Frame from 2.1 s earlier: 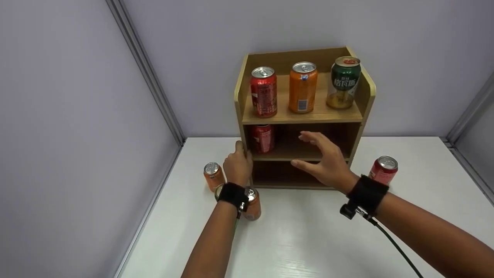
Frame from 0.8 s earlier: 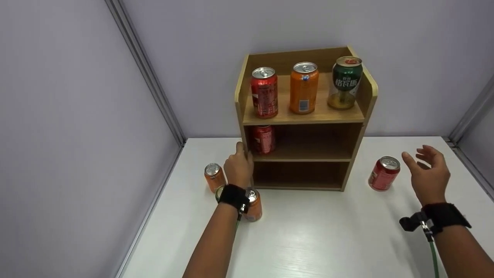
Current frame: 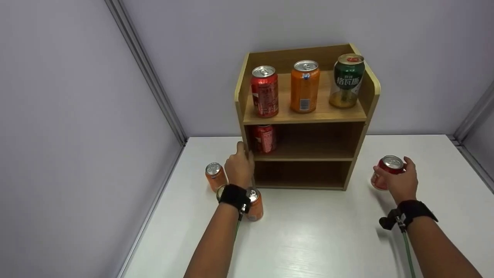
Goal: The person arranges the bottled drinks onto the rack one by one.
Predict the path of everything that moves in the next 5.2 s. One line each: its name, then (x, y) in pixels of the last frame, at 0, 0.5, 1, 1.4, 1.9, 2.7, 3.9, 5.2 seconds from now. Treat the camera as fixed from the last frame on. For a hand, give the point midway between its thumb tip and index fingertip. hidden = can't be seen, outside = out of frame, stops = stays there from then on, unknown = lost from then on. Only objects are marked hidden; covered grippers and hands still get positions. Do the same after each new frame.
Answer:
red soda can: (387, 171) (388, 171) (393, 177) (394, 183) (376, 183) (338, 169) (307, 144) (301, 139)
right hand: (390, 160) (389, 164) (394, 169) (394, 173) (378, 174) (337, 161) (304, 134) (299, 123)

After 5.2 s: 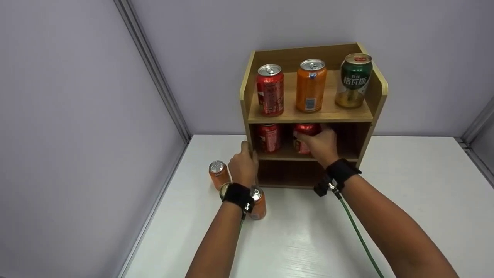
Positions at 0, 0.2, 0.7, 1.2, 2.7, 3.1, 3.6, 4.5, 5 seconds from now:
left hand: (252, 147) (252, 147) (252, 147) (252, 147) (252, 147) (252, 149) (253, 159) (260, 195) (261, 196)
right hand: (304, 123) (303, 123) (302, 123) (305, 125) (360, 167) (343, 170) (346, 172) unknown

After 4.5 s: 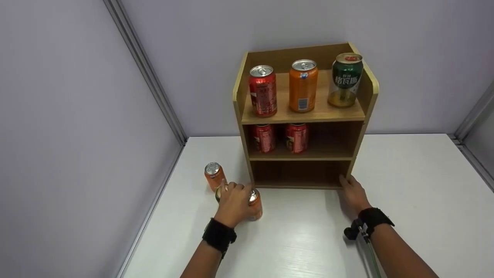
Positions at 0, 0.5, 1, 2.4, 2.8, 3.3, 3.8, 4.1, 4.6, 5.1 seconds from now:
orange soda can: (254, 205) (254, 204) (265, 203) (320, 153) (327, 145) (331, 140) (338, 138) stops
left hand: (256, 195) (257, 197) (268, 194) (323, 145) (331, 137) (336, 135) (343, 131) (344, 131) (340, 132) (333, 149)

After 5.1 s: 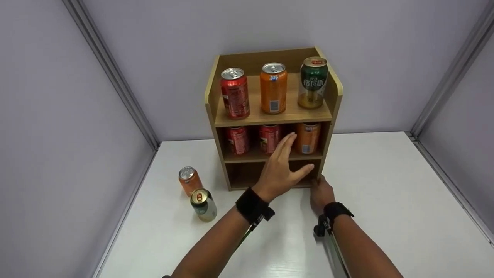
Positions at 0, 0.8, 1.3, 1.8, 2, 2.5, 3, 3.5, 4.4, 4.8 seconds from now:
green and gold can: (204, 205) (204, 205) (204, 205) (204, 205) (204, 205) (203, 204) (202, 204) (207, 206) (243, 188) (249, 179)
left hand: (304, 149) (271, 163) (237, 173) (197, 191) (197, 195) (202, 200) (205, 202) (209, 203) (246, 187) (250, 179)

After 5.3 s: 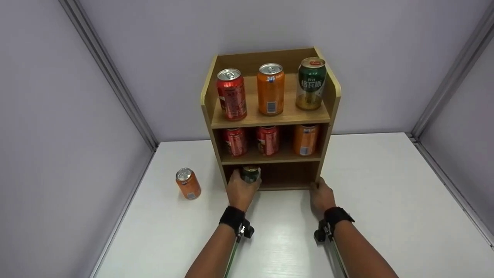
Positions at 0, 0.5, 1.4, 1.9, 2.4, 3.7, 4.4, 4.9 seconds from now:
left hand: (252, 173) (252, 171) (249, 166) (249, 175) (251, 176) (195, 173) (185, 174) (187, 178)

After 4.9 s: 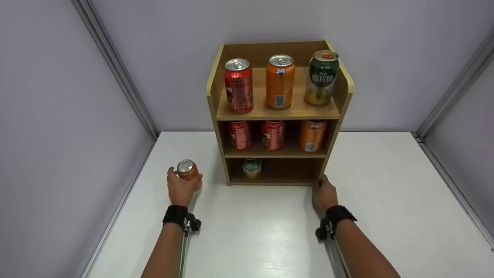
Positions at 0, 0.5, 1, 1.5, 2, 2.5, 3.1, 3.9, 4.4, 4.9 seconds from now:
orange soda can: (188, 174) (188, 173) (189, 175) (198, 174) (207, 169) (224, 164) (265, 169) (291, 175) (295, 172) (292, 168)
left hand: (188, 170) (192, 172) (193, 173) (202, 171) (210, 167) (230, 161) (270, 167) (294, 173) (297, 172) (294, 164)

